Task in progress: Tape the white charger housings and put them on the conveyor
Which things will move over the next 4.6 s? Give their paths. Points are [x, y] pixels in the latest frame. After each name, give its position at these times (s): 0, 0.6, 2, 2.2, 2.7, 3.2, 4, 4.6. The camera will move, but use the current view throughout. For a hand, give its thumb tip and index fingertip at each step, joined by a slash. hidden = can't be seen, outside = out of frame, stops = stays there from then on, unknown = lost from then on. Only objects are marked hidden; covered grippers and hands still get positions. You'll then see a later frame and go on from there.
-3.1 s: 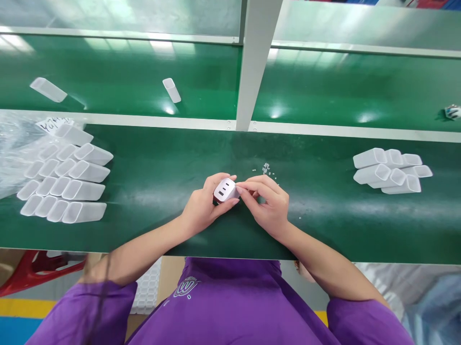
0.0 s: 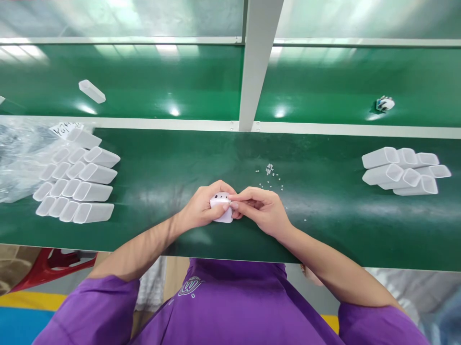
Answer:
white charger housing: [222, 207] [220, 209] [219, 205] [219, 206] [220, 209] [221, 203] [217, 195] [203, 78]
small white tape roll: hidden hidden [242, 197] [241, 199] [239, 204] [234, 202] [229, 200] hidden
left hand: [230, 203]/[233, 198] [229, 204]/[233, 201] [229, 194]/[230, 191] [229, 195]/[231, 190] [221, 197]/[229, 193] [225, 198]/[228, 196] [210, 166]/[202, 161] [192, 89]/[179, 78]
right hand: [232, 207]/[228, 201] [230, 209]/[226, 204] [236, 197]/[232, 185] [235, 197]/[228, 186] [234, 202]/[226, 194] [232, 203]/[222, 194] [229, 200]/[222, 195] [224, 204]/[221, 198]

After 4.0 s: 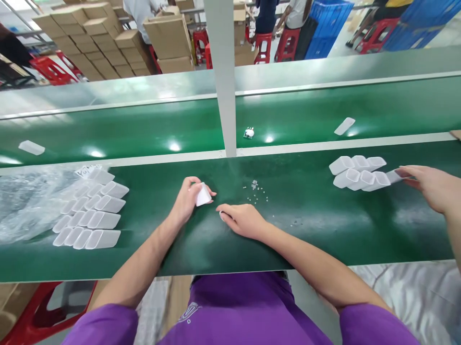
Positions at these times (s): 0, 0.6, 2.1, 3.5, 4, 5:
white charger housing: [203, 196] [194, 128] [120, 142] stops
white charger housing: [102, 239] [102, 239] [102, 239] [229, 216] [230, 218] [223, 200]
left hand: [204, 185]/[198, 183] [189, 132]/[179, 126] [106, 236]/[106, 215] [225, 220]/[237, 197] [227, 223]/[236, 197] [230, 206]/[226, 191]
right hand: [222, 214]/[217, 211] [219, 218]/[216, 214] [246, 181]/[246, 185] [236, 195]/[232, 197] [236, 195]/[233, 197] [232, 198]/[229, 199]

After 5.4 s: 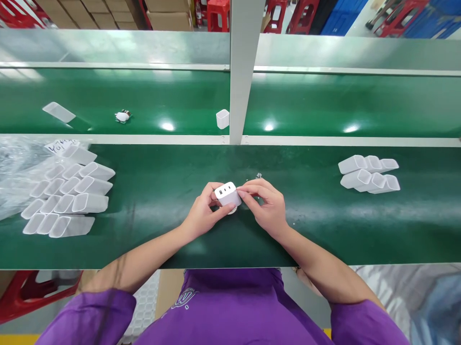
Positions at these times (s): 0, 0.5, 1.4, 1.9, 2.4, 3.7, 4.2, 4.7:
white charger housing: [228, 196] [227, 196] [221, 203] [219, 206] [224, 201] [236, 198] [241, 197] [221, 152]
left hand: [234, 204]/[226, 191] [236, 206]/[223, 192] [228, 199]/[229, 194] [227, 201]/[226, 198] [225, 191]/[227, 190] [184, 220]/[139, 189] [204, 212]/[201, 191] [216, 152]/[216, 141]
right hand: [242, 191]/[236, 193] [242, 193]/[234, 193] [230, 199]/[227, 195] [228, 204]/[227, 201] [227, 203]/[224, 190] [235, 198]/[238, 179] [237, 199]/[239, 180] [260, 170]/[258, 152]

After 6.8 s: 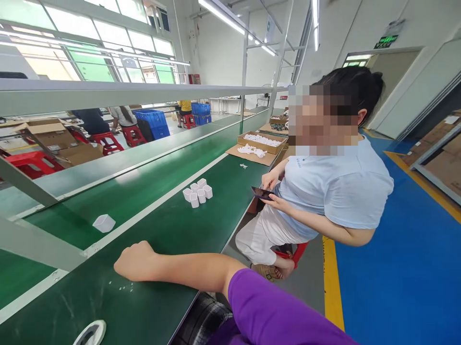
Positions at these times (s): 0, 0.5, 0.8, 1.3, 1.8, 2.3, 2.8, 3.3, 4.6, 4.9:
white charger housing: hidden hidden hidden [34, 326] [54, 323] [40, 329] [44, 331] [45, 335] outside outside
right hand: [132, 268]/[130, 275] [128, 268]/[129, 269] [106, 269]/[112, 273] [68, 297]/[76, 300] [71, 299]/[63, 305] [63, 302]/[55, 310] [66, 305]/[52, 314] [66, 308]/[54, 317] [44, 333]/[40, 333] [47, 332]/[47, 333]

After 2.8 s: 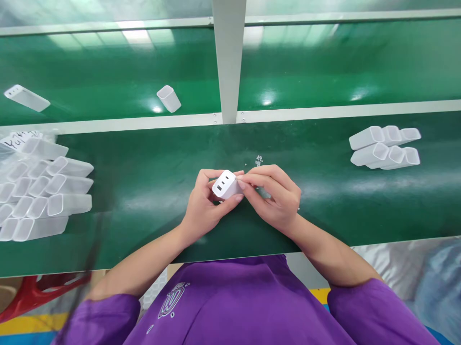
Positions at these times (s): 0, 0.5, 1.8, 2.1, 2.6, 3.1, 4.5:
white charger housing: [227, 186] [225, 187] [221, 194] [220, 195] [217, 195] [219, 195] [145, 87]
left hand: [243, 196]/[227, 177] [243, 196]/[225, 179] [227, 187]/[228, 180] [227, 188]/[228, 182] [225, 191]/[225, 185] [224, 181]/[229, 182] [159, 97]/[136, 76]
right hand: [245, 180]/[239, 183] [241, 180]/[237, 184] [229, 190]/[223, 183] [229, 190]/[224, 185] [230, 193]/[222, 192] [228, 189]/[223, 185] [270, 163]/[263, 167]

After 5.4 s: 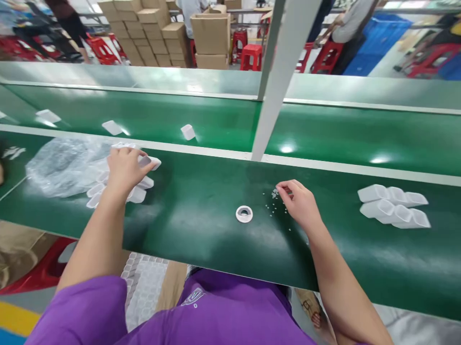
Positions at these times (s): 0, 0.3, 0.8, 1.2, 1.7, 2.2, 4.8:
white charger housing: [150, 163] [236, 183] [251, 201] [249, 205] [248, 205] [243, 198] hidden
left hand: [158, 161]/[149, 157] [230, 179]/[226, 170] [259, 205]/[247, 195] [256, 212]/[253, 196] [258, 214]/[249, 198] [251, 206]/[249, 191] unknown
right hand: [279, 187]/[276, 191] [271, 190]/[267, 192] [269, 196]/[264, 197] [264, 198]/[259, 198] [263, 202]/[255, 200] [259, 203]/[249, 196] [266, 192]/[264, 195]

